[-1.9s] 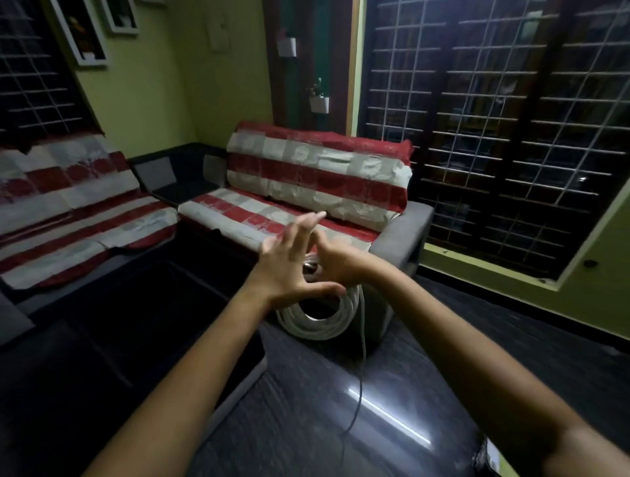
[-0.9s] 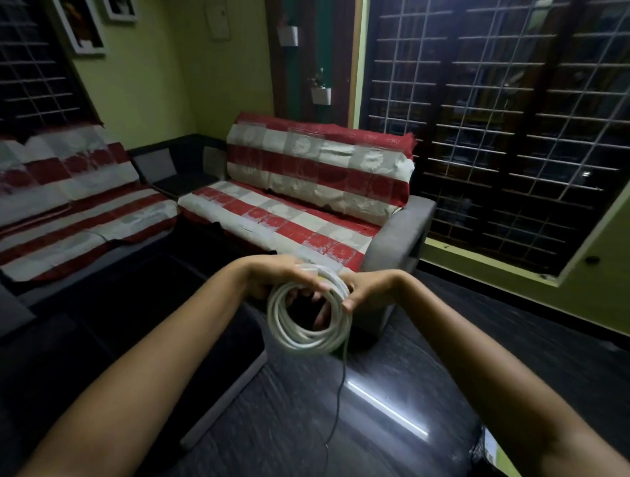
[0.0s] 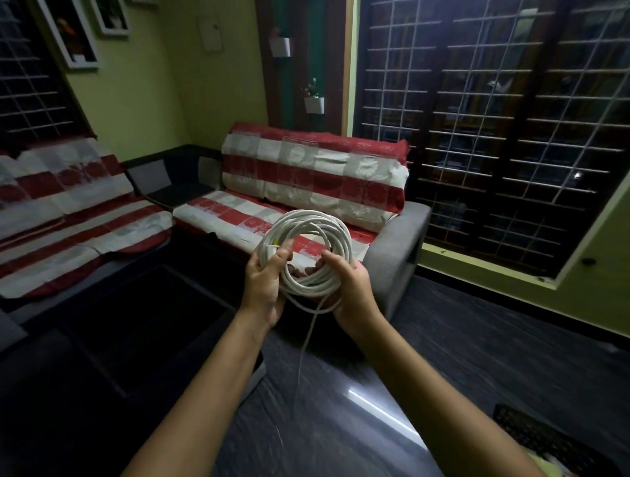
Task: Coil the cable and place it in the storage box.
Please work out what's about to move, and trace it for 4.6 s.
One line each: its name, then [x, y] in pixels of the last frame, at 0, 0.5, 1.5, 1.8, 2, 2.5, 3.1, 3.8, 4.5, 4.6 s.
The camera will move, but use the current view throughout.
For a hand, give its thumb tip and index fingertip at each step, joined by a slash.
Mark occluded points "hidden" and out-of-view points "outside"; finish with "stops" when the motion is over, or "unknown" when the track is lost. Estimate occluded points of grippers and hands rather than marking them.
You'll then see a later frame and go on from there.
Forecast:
white extension cable: [308, 254] [311, 277] [296, 305] [296, 292] [297, 288] [312, 245] [315, 247] [322, 340] [311, 300] [302, 283]
left hand: [292, 245]/[292, 240] [308, 262]/[284, 233] [323, 284]/[315, 282] [313, 284]/[312, 269] [311, 282]/[314, 264] [307, 217]/[315, 205] [303, 231]/[293, 227] [334, 260]/[324, 267] [351, 247]/[335, 264] [343, 237]/[325, 253]
right hand: [320, 253]/[319, 250] [321, 267]/[318, 251] [335, 289]/[324, 288] [334, 252]/[325, 250] [342, 243]/[332, 244] [353, 276]/[326, 253] [329, 248]/[337, 232] [311, 328]/[311, 308] [339, 290]/[320, 256] [339, 308]/[326, 298]

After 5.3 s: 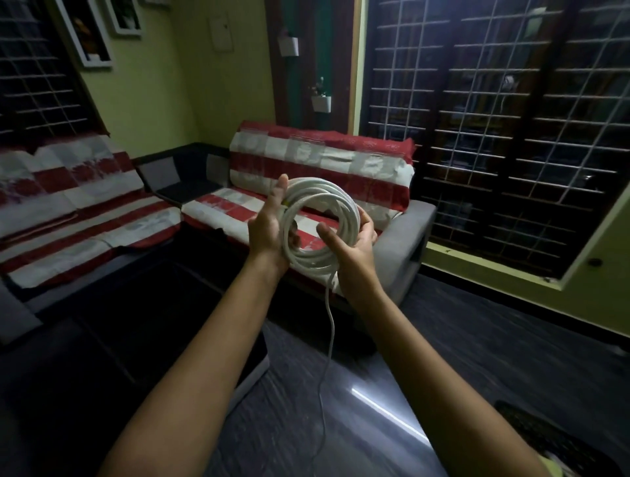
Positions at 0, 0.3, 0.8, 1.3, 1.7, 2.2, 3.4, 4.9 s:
white extension cable: [319, 226] [320, 244] [319, 255] [315, 284] [306, 238] [315, 208] [313, 289] [295, 205]
left hand: [292, 173]/[303, 196] [285, 198]/[307, 217] [311, 228]/[272, 197] [350, 269]/[332, 248] [340, 222]/[323, 207] [302, 179]/[296, 188] [348, 269]/[340, 253] [292, 174]/[282, 166]
right hand: [314, 228]/[347, 205] [309, 229]/[346, 209] [319, 229]/[323, 220] [313, 261]/[323, 228] [331, 299]/[316, 255] [332, 218]/[318, 205] [323, 282]/[316, 244] [332, 229]/[337, 210]

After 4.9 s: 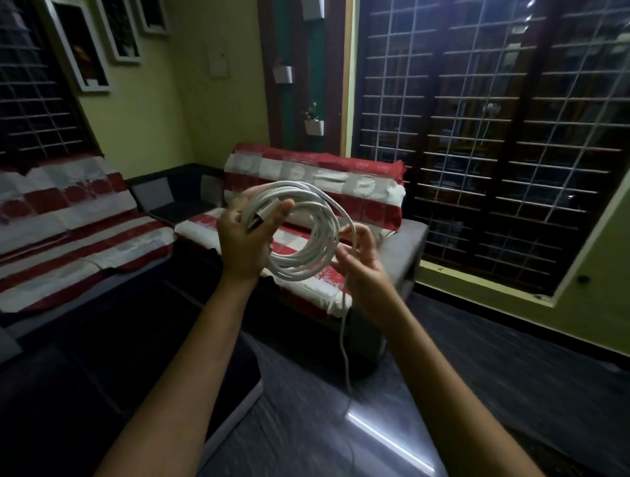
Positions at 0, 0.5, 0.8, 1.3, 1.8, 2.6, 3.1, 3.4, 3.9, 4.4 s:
white extension cable: [291, 231] [309, 226] [316, 238] [310, 297] [297, 287] [298, 254] [305, 272] [309, 282] [315, 297] [370, 235]
left hand: [289, 202]/[279, 194] [294, 204]/[285, 197] [297, 226]/[286, 220] [348, 273]/[324, 215] [340, 275]/[324, 260] [267, 221]/[276, 235] [307, 321]/[301, 259] unknown
right hand: [329, 255]/[332, 235] [317, 247]/[306, 241] [325, 248]/[326, 248] [307, 270]/[302, 257] [323, 326]/[316, 269] [303, 261]/[309, 248] unknown

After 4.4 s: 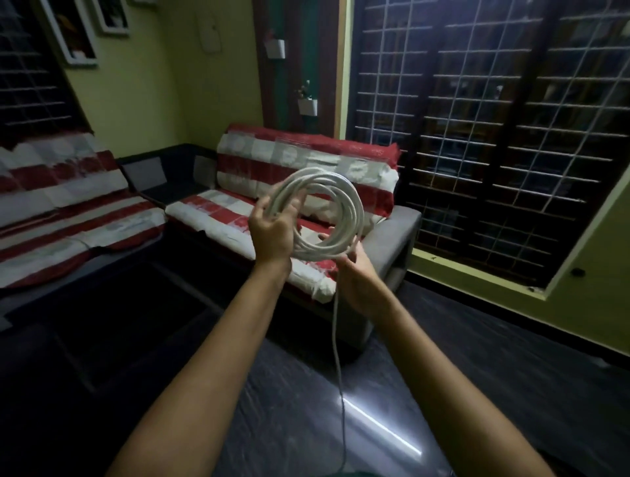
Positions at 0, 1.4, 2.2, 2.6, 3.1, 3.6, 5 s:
white extension cable: [315, 213] [343, 237] [329, 240] [329, 286] [322, 286] [326, 203] [327, 262]
left hand: [301, 194]/[293, 186] [371, 201]/[346, 209] [365, 256]/[305, 175] [342, 280]/[323, 199] [326, 270]/[340, 232] [320, 186]/[314, 167] [356, 236]/[345, 233]
right hand: [325, 249]/[322, 232] [357, 311]/[345, 290] [337, 235]/[335, 228] [327, 264]/[314, 249] [340, 288]/[321, 251] [357, 276]/[328, 241] [359, 276]/[327, 232]

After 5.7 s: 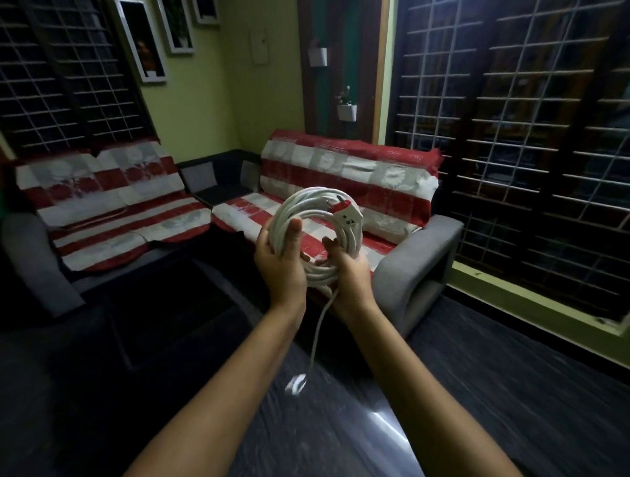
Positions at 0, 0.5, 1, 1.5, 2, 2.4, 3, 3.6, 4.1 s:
white extension cable: [316, 236] [313, 288] [324, 288] [326, 217] [328, 242] [349, 241] [388, 286] outside outside
left hand: [301, 217]/[288, 212] [332, 281]/[324, 198] [351, 273]/[339, 225] [305, 185]/[310, 192] [308, 224]/[298, 226] [330, 240]/[321, 243] [403, 229]/[399, 257] outside/[591, 368] outside
right hand: [321, 243]/[324, 243] [310, 263]/[301, 243] [326, 284]/[319, 249] [371, 245]/[341, 229] [362, 233]/[357, 239] [363, 257]/[373, 240] [419, 298]/[422, 277] outside outside

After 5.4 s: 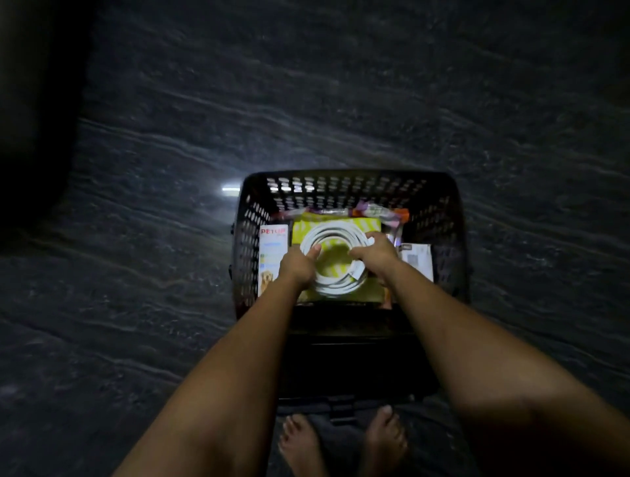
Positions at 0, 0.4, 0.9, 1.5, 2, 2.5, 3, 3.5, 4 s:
black plastic basket lid: [349, 369] [349, 369] [349, 369] [344, 405] [353, 450] [381, 428] [370, 267] [356, 251] [352, 254]
left hand: [318, 244]/[300, 250] [323, 240]/[302, 242] [244, 328]/[217, 338] [254, 358]/[235, 362] [249, 460]/[232, 451] [194, 451]/[199, 441] [243, 135]/[216, 187] [284, 161]/[253, 161] [325, 166]/[316, 146]
right hand: [349, 250]/[363, 236] [340, 246]/[372, 234] [459, 320]/[499, 326] [448, 362]/[456, 366] [475, 463]/[476, 450] [547, 456]/[530, 430] [373, 193]/[391, 173] [345, 153]/[358, 134] [337, 166]/[348, 141]

